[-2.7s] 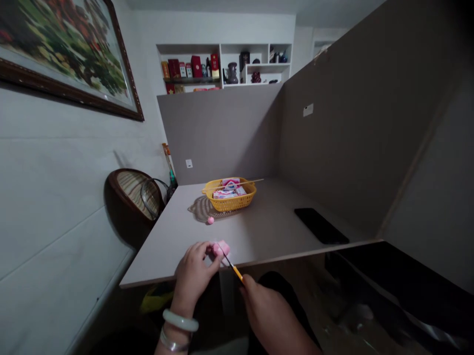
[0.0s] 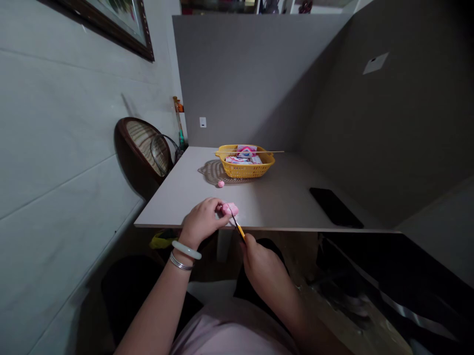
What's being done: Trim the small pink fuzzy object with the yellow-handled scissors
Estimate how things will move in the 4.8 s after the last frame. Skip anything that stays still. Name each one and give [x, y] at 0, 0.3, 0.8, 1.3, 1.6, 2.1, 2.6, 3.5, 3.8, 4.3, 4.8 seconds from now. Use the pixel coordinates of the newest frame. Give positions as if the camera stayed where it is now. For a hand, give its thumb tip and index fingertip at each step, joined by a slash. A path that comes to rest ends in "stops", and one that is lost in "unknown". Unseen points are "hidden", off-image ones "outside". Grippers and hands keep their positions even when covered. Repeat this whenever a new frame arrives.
yellow-handled scissors: [239, 227] [237, 220] [241, 227] [243, 231] [235, 218] [239, 223] [244, 230] [241, 226] [238, 222] [242, 232] [243, 235]
right hand: [246, 247]/[244, 252] [243, 238]/[242, 242] [248, 244]/[247, 249] [250, 251]/[249, 257] [241, 235]/[240, 239] [245, 240]/[245, 244] [250, 248]/[249, 256] [247, 243]/[246, 249] [245, 239]/[245, 245] [249, 249]/[248, 257] [249, 252]/[249, 259]

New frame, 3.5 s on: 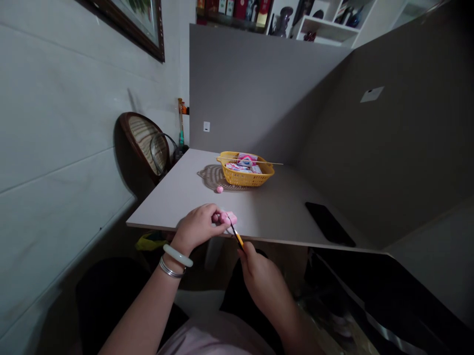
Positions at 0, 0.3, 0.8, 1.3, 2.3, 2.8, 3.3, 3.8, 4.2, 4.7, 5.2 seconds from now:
yellow-handled scissors: [237, 235] [235, 230] [237, 241] [239, 244] [235, 239] [233, 232] [231, 228] [232, 227] [238, 243] [233, 229] [232, 226]
right hand: [242, 253]/[240, 259] [241, 249]/[240, 255] [243, 260]/[242, 268] [244, 262]/[242, 270] [240, 255]/[238, 262] [239, 249]/[237, 255] [237, 245]/[236, 250] [237, 244]/[235, 249] [246, 264]/[244, 271] [238, 246]/[237, 250] [237, 242]/[235, 247]

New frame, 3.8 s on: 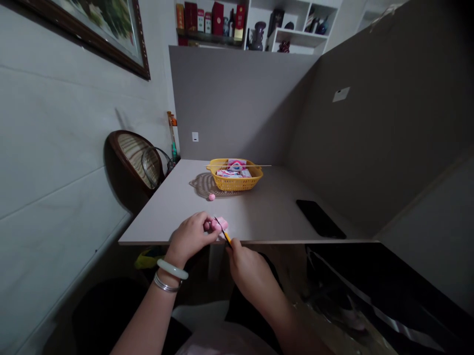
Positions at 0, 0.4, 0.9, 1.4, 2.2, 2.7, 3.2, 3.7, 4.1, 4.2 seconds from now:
yellow-handled scissors: [226, 235] [233, 249] [227, 236] [226, 233] [234, 245] [230, 239] stops
right hand: [232, 251]/[231, 256] [243, 270]/[242, 278] [233, 252]/[233, 257] [232, 249]/[231, 254] [241, 263]/[239, 271] [236, 256]/[234, 262] [235, 253]/[234, 259] stops

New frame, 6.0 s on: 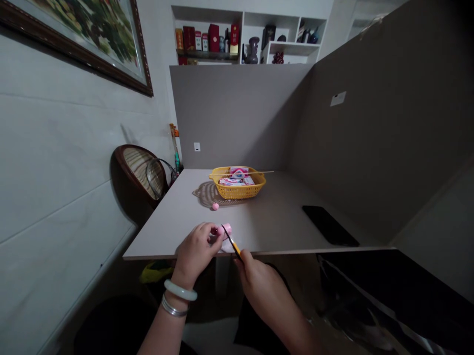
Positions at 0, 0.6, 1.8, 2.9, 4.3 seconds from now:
yellow-handled scissors: [235, 246] [232, 241] [237, 255] [236, 253] [240, 254]
right hand: [240, 261]/[239, 268] [237, 257]/[236, 262] [243, 271]/[241, 278] [244, 271]/[241, 278] [246, 272]/[245, 279]

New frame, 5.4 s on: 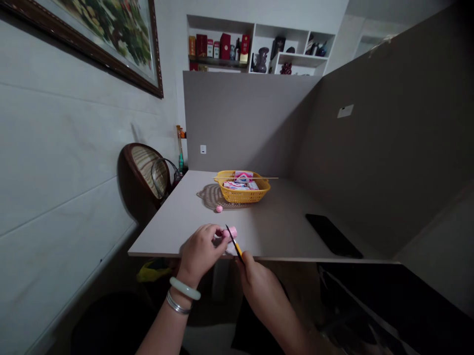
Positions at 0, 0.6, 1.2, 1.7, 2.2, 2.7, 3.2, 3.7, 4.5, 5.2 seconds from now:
yellow-handled scissors: [236, 246] [240, 254] [244, 259] [242, 256] [241, 255] [239, 249] [239, 251] [242, 257] [237, 246] [241, 256]
right hand: [242, 262]/[239, 269] [245, 272]/[241, 278] [248, 277]/[246, 285] [246, 274]/[244, 282] [246, 273]/[243, 280] [242, 264]/[240, 271] [243, 269]/[241, 274] [249, 277]/[246, 284] [243, 263]/[239, 268] [245, 273]/[242, 280]

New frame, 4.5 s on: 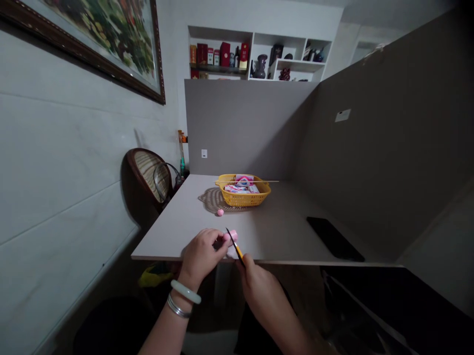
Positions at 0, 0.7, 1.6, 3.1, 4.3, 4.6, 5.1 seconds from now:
yellow-handled scissors: [238, 249] [242, 260] [243, 259] [241, 256] [243, 257] [236, 246] [236, 247]
right hand: [244, 266]/[240, 271] [246, 276]/[243, 284] [250, 279]/[247, 287] [248, 275]/[245, 283] [247, 275]/[245, 285] [241, 262]/[239, 269] [241, 263]/[239, 270]

